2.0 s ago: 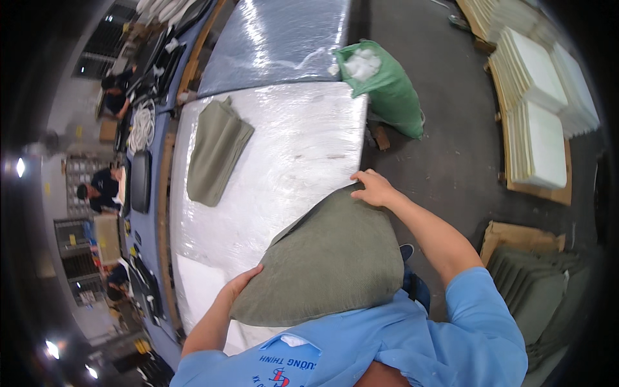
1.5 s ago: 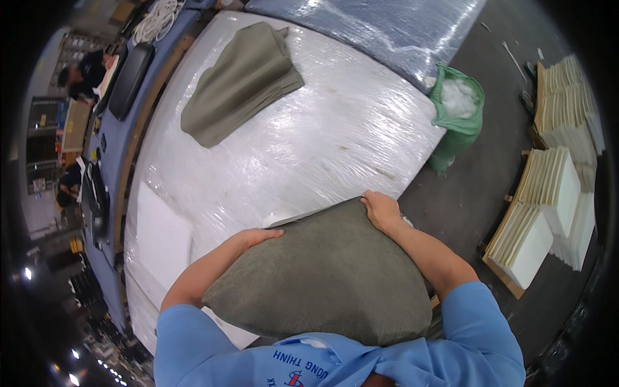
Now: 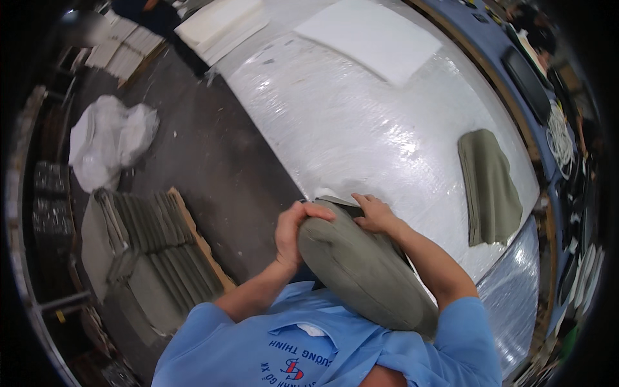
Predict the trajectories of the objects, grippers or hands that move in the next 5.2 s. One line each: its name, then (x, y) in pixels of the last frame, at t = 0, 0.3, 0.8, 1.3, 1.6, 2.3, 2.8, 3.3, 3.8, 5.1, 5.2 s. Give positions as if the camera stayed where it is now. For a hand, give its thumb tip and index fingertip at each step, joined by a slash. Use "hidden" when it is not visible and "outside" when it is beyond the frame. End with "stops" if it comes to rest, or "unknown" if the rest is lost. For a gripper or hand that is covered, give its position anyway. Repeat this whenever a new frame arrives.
olive green fabric-covered cushion: (363, 268) (357, 273) (361, 274) (376, 238) (393, 240) (382, 248) (386, 246) (394, 254) (388, 274) (392, 297) (389, 302)
left hand: (298, 204)/(331, 219) (301, 246)/(328, 249) (297, 254)/(315, 258) (322, 258)/(313, 248) (345, 247)/(344, 235) (328, 243)/(331, 240) (326, 241)/(331, 239) (327, 243)/(338, 245) (331, 245)/(343, 247) (341, 251)/(345, 253) (340, 255)/(345, 257)
right hand: (358, 215)/(356, 196) (339, 215)/(332, 208) (347, 222)/(343, 217) (320, 227)/(326, 226) (341, 216)/(348, 219) (320, 224)/(328, 224) (315, 233)/(327, 229) (314, 234)/(320, 232) (316, 238)/(321, 236) (321, 252)/(324, 249) (318, 256)/(321, 253)

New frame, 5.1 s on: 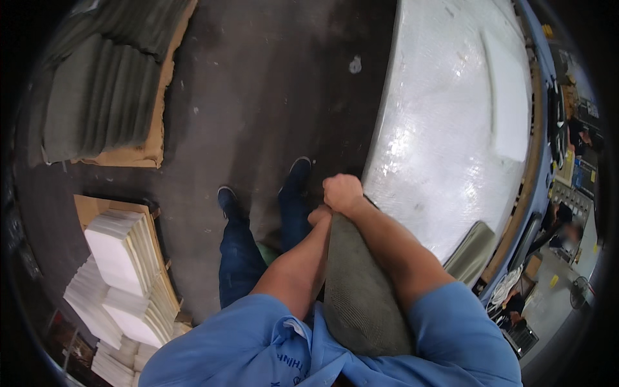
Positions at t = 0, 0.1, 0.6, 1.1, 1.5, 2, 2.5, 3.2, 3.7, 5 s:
olive green fabric-covered cushion: (360, 287) (350, 290) (347, 291) (353, 297) (351, 297) (348, 290) (335, 289) (339, 282) (341, 287) (450, 309)
left hand: (332, 203)/(329, 207) (327, 206)/(326, 210) (323, 199)/(326, 204) (316, 200)/(324, 194) (355, 210)/(353, 192) (388, 211)/(381, 202) (388, 222)/(378, 211) (398, 205)/(384, 199) (394, 206)/(380, 199) (458, 298)/(456, 246)
right hand: (329, 192)/(331, 192) (323, 194)/(325, 193) (318, 199)/(320, 198) (310, 189)/(320, 193) (379, 229)/(384, 218) (398, 228)/(398, 221) (400, 236)/(396, 236) (403, 232)/(401, 232) (409, 236)/(405, 238) (463, 330)/(461, 310)

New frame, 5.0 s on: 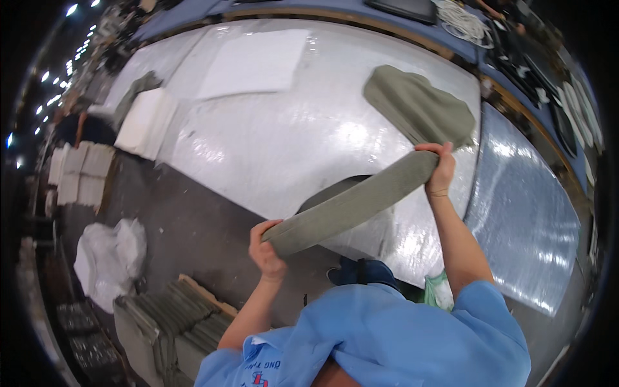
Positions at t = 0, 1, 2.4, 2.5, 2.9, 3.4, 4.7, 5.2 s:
olive green fabric-covered cushion: (350, 203) (406, 246) (354, 237) (357, 236) (365, 237) (357, 240) (355, 241) (362, 241)
left hand: (268, 244)/(271, 219) (387, 305)/(400, 281) (299, 204)/(297, 194) (324, 192)/(319, 182) (334, 201)/(327, 196) (336, 189)/(333, 190) (347, 181)/(342, 189) (348, 174)/(341, 183)
right hand: (447, 142)/(419, 147) (448, 249)/(458, 232) (384, 283)/(357, 258) (381, 284)/(356, 258) (386, 239)/(373, 226) (352, 197)/(355, 185) (363, 175)/(366, 182) (377, 182)/(381, 183)

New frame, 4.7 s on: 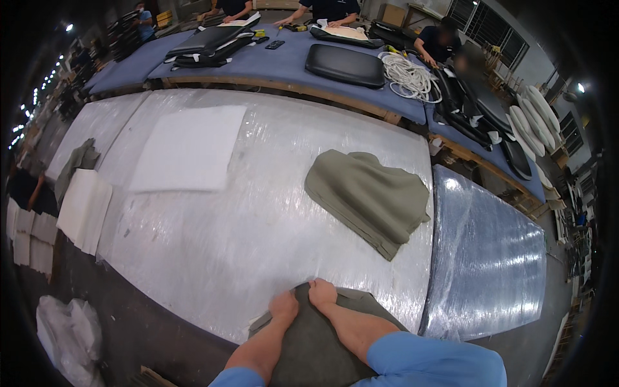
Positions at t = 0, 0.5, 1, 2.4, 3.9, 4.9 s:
olive green fabric-covered cushion: (314, 346) (320, 344) (320, 351) (324, 355) (320, 353) (319, 347)
left hand: (294, 290)/(290, 296) (295, 283)/(288, 291) (291, 286)/(283, 295) (266, 294)/(258, 302) (262, 302)/(253, 297) (251, 333)/(257, 343)
right hand: (310, 279)/(314, 285) (327, 284)/(331, 282) (320, 284)/(326, 283) (343, 274)/(350, 278) (344, 273)/(349, 272) (353, 296)/(356, 304)

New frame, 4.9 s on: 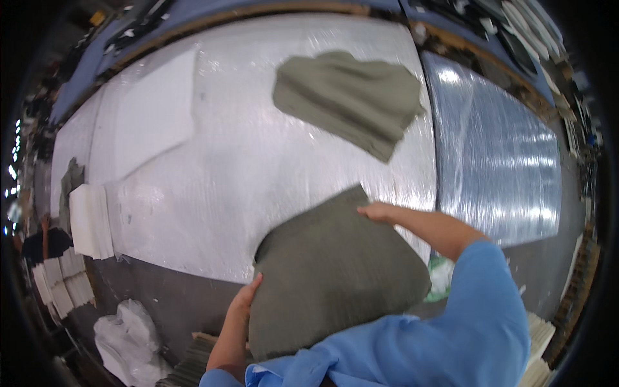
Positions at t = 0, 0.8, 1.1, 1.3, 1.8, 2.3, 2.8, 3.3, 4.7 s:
olive green fabric-covered cushion: (329, 271) (315, 278) (323, 286) (322, 285) (325, 277) (317, 278) (312, 274) (316, 265) (339, 270)
left hand: (260, 275)/(270, 282) (250, 303)/(261, 297) (273, 322)/(279, 313) (279, 321)/(285, 311) (273, 302)/(282, 290) (302, 298)/(296, 297) (300, 291)/(299, 288) (297, 287)/(300, 282) (288, 274)/(296, 270)
right hand: (349, 209)/(356, 216) (340, 224)/(347, 226) (334, 229)/(343, 228) (336, 227)/(346, 223) (287, 271)/(273, 255) (279, 293)/(274, 292) (270, 291)/(274, 284) (282, 296)/(278, 278) (269, 290)/(269, 286)

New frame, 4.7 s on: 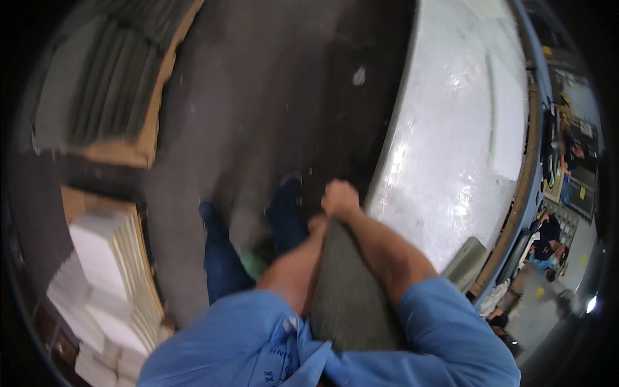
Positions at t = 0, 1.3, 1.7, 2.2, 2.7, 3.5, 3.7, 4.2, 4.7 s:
olive green fabric-covered cushion: (353, 290) (363, 304) (358, 307) (363, 315) (381, 322) (374, 324) (373, 319) (453, 370) (392, 331)
left hand: (329, 211)/(323, 216) (319, 215)/(328, 222) (319, 220)/(326, 227) (295, 229)/(295, 234) (351, 275)/(356, 277) (301, 256)/(296, 242) (206, 209)/(207, 195) (184, 224)/(186, 225) (314, 342)/(350, 294)
right hand: (332, 193)/(332, 192) (322, 206)/(325, 203) (321, 213)/(321, 210) (320, 218)/(320, 217) (349, 214)/(356, 198) (388, 364)/(390, 359) (384, 358)/(389, 354) (447, 386)/(490, 370) (403, 372)/(432, 359)

